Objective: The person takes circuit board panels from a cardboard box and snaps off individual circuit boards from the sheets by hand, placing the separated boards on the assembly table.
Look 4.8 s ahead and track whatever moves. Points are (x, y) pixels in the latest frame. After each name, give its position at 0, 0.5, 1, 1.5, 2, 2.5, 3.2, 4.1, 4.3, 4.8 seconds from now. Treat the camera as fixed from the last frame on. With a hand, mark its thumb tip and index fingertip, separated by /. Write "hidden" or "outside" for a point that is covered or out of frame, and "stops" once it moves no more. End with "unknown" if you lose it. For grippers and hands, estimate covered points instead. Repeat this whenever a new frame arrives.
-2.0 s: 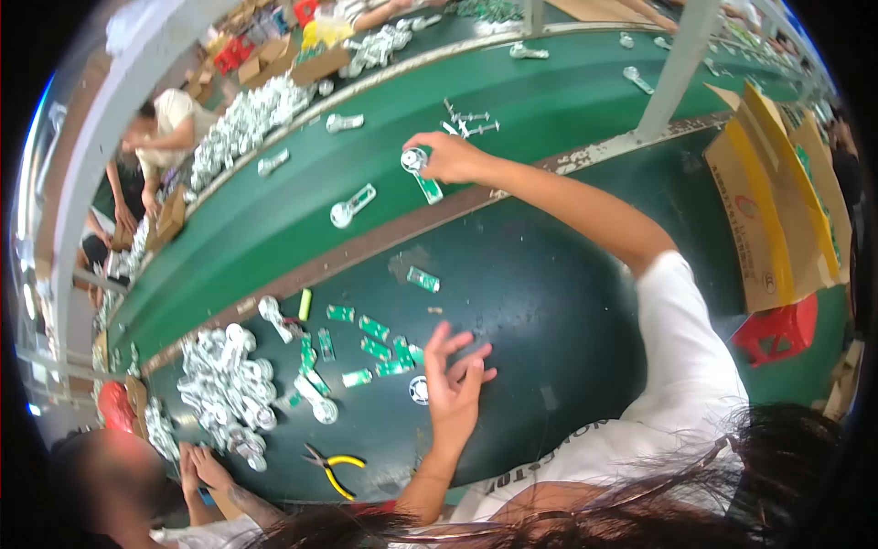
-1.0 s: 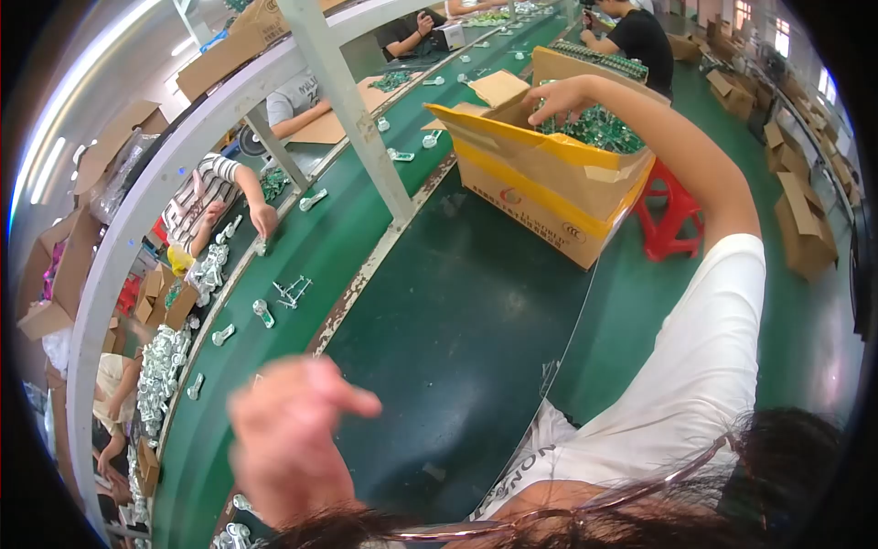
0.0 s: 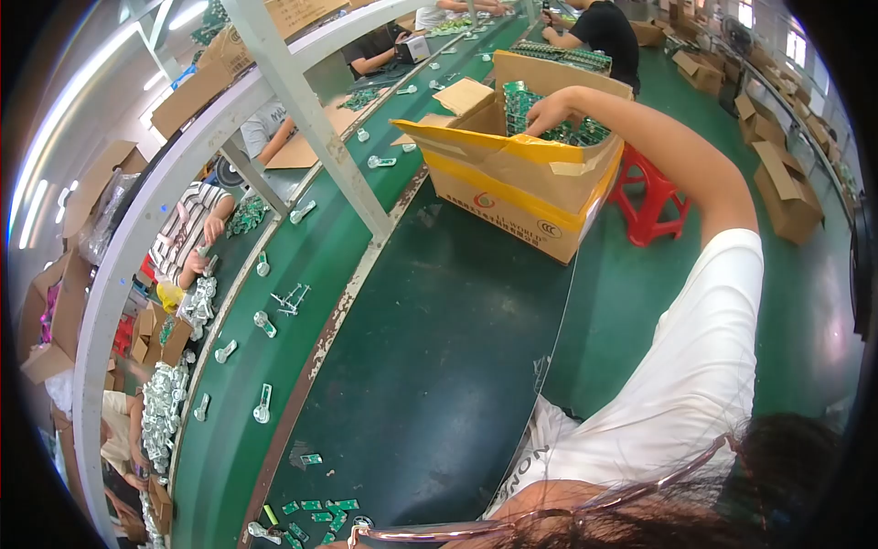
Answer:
stack of green circuit board panels: (519, 107) (523, 107) (523, 108) (523, 109) (531, 110) (523, 53) (500, 69) (402, 358) (396, 352) (396, 352)
green circuit board panel: hidden hidden hidden hidden hidden hidden hidden (360, 340) (345, 411) (363, 539)
left hand: (389, 545)/(367, 490) (399, 536)/(379, 498) (404, 542)/(390, 514) (391, 532)/(384, 515) (382, 492)/(390, 480) (405, 483)/(408, 476) (403, 387)/(402, 359) (339, 383)/(335, 375) (313, 444)/(320, 443) (370, 536)/(350, 524)
right hand: (525, 145)/(527, 126) (548, 134)/(550, 121) (543, 132)/(548, 122) (541, 147)/(528, 130) (539, 121)/(518, 113) (554, 20)/(532, 6) (570, 46)/(551, 24) (394, 315)/(387, 308) (368, 369)/(373, 359) (363, 528)/(374, 517)

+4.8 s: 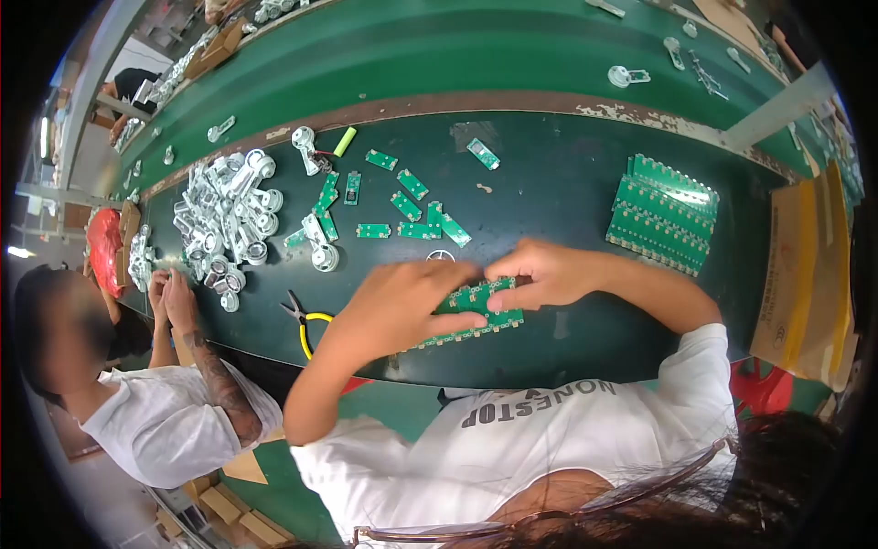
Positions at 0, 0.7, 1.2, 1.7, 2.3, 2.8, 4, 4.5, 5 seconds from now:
green circuit board panel: (464, 312) (466, 329) (450, 322) (457, 289) (475, 299) (468, 270) (470, 300) (467, 275) (456, 278)
left hand: (478, 319)/(467, 277) (476, 335)/(470, 328) (478, 318)/(487, 321) (461, 299)/(458, 295) (473, 299)/(459, 289) (484, 276)/(469, 242) (464, 305)/(457, 296) (453, 287)/(451, 261) (461, 293)/(455, 283)
right hand: (493, 309)/(510, 308) (492, 313)/(506, 315) (490, 286)/(506, 303) (489, 250)/(491, 229) (491, 292)/(504, 288) (481, 279)/(482, 259) (484, 286)/(494, 288) (482, 272)/(495, 262) (479, 294)/(478, 258)

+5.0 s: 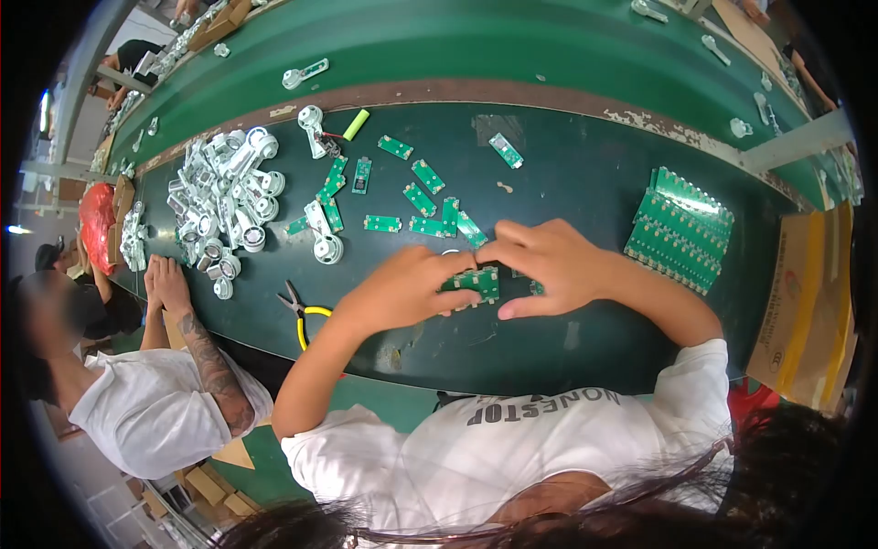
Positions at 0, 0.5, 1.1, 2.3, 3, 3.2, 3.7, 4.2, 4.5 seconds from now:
green circuit board panel: (473, 284) (478, 301) (478, 293) (481, 277) (480, 274) (488, 271) (494, 288) hidden hidden
left hand: (478, 301)/(471, 289) (485, 312)/(475, 305) (480, 305)/(481, 291) (482, 284)/(472, 276) (480, 282)/(478, 282) (478, 283)/(474, 279) (480, 295)/(482, 289) (448, 258)/(441, 233) (447, 266)/(445, 255)
right hand: (499, 304)/(500, 265) (504, 305)/(513, 294) (505, 287)/(512, 287) (495, 307)/(491, 259) (504, 309)/(496, 261) (504, 284)/(513, 270) (502, 303)/(509, 286) (510, 271)/(499, 198) (662, 243)/(678, 204)

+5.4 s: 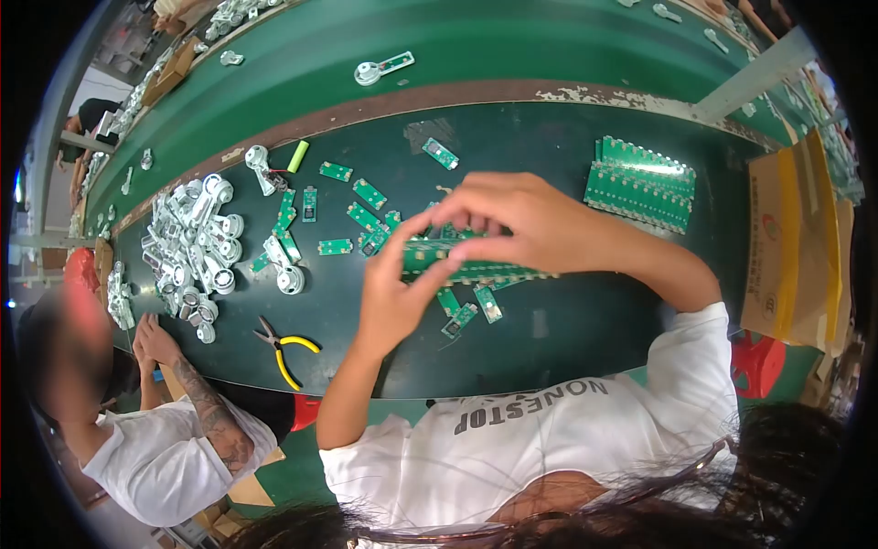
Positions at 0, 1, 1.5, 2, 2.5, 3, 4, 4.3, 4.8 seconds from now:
green circuit board panel: (469, 261) (397, 309) (358, 266) (375, 264) (365, 261) (374, 264) (387, 244) (386, 251) (361, 213)
green circuit board panel: (505, 274) (624, 244) stops
left hand: (456, 263)/(432, 213) (352, 317)/(334, 301) (402, 330)/(385, 261) (427, 306)/(421, 289) (428, 298)/(420, 285) (439, 306)/(429, 297) (447, 298)/(439, 285) (447, 300)/(441, 287) (416, 262)/(410, 246)
right hand: (469, 259)/(451, 230) (478, 307)/(481, 293) (453, 304)/(473, 310) (464, 326)/(481, 314) (458, 310)/(480, 304) (466, 307)/(494, 304) (466, 306)/(497, 296) (467, 304)/(498, 295) (520, 79)/(526, 72)

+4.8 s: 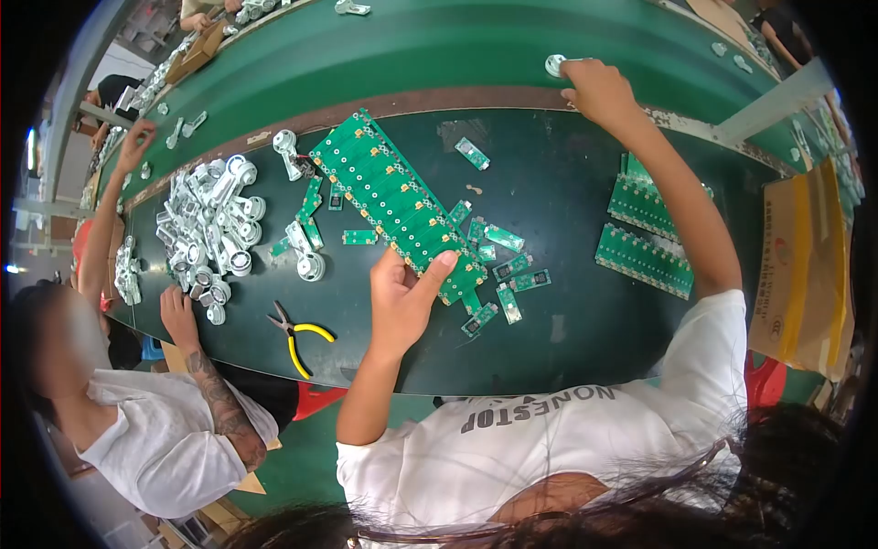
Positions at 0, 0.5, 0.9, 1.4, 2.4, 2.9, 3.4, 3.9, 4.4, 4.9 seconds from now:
green circuit board panel: (398, 203) (415, 212) (424, 216) (422, 214) (423, 222) (416, 214) (429, 217) (434, 225) (437, 227) (452, 227)
left hand: (449, 256)/(444, 240) (475, 272)/(471, 256) (483, 282)/(480, 270) (482, 276)/(477, 263) (480, 280)/(472, 268) (462, 265)/(457, 247) (481, 274)/(479, 256) (490, 281)/(481, 267) (488, 282)/(485, 271) (501, 283)/(494, 274)
right hand: (555, 88)/(561, 81) (498, 295)/(523, 288) (501, 287)/(525, 283) (499, 283)/(530, 282) (499, 289)/(531, 286) (560, 79)/(572, 79) (491, 263)/(509, 258) (495, 266)/(518, 271) (501, 248)/(523, 253) (494, 248)/(517, 259)

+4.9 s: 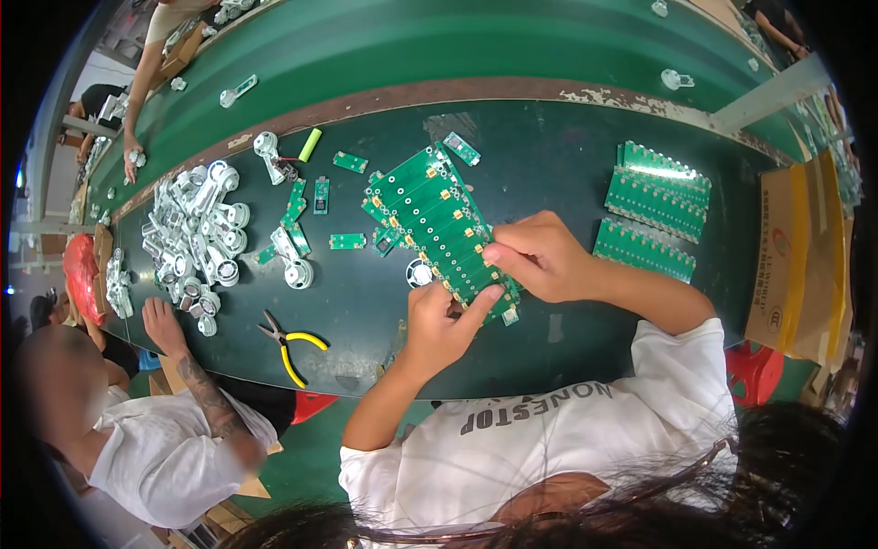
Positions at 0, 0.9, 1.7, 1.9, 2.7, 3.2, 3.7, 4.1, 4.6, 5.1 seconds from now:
green circuit board panel: (442, 231) (456, 236) (443, 264) (447, 266) (437, 261) (474, 278) (473, 278) (481, 282) (478, 278) (495, 290)
left hand: (496, 287)/(488, 278) (496, 287)/(492, 271) (455, 262)/(449, 245) (442, 257)/(432, 241) (441, 259)/(434, 239) (484, 284)/(481, 266) (484, 288)/(479, 271) (491, 288)/(487, 266) (488, 284)/(479, 264) (495, 294)/(491, 270)
right hand: (487, 253)/(512, 263) (493, 254)/(513, 271) (485, 275)/(505, 291) (494, 282)/(520, 296) (500, 138)/(507, 125) (500, 278)/(529, 276) (495, 274)/(527, 279) (491, 262)/(520, 263) (492, 256)/(523, 267) (498, 243)/(527, 251)

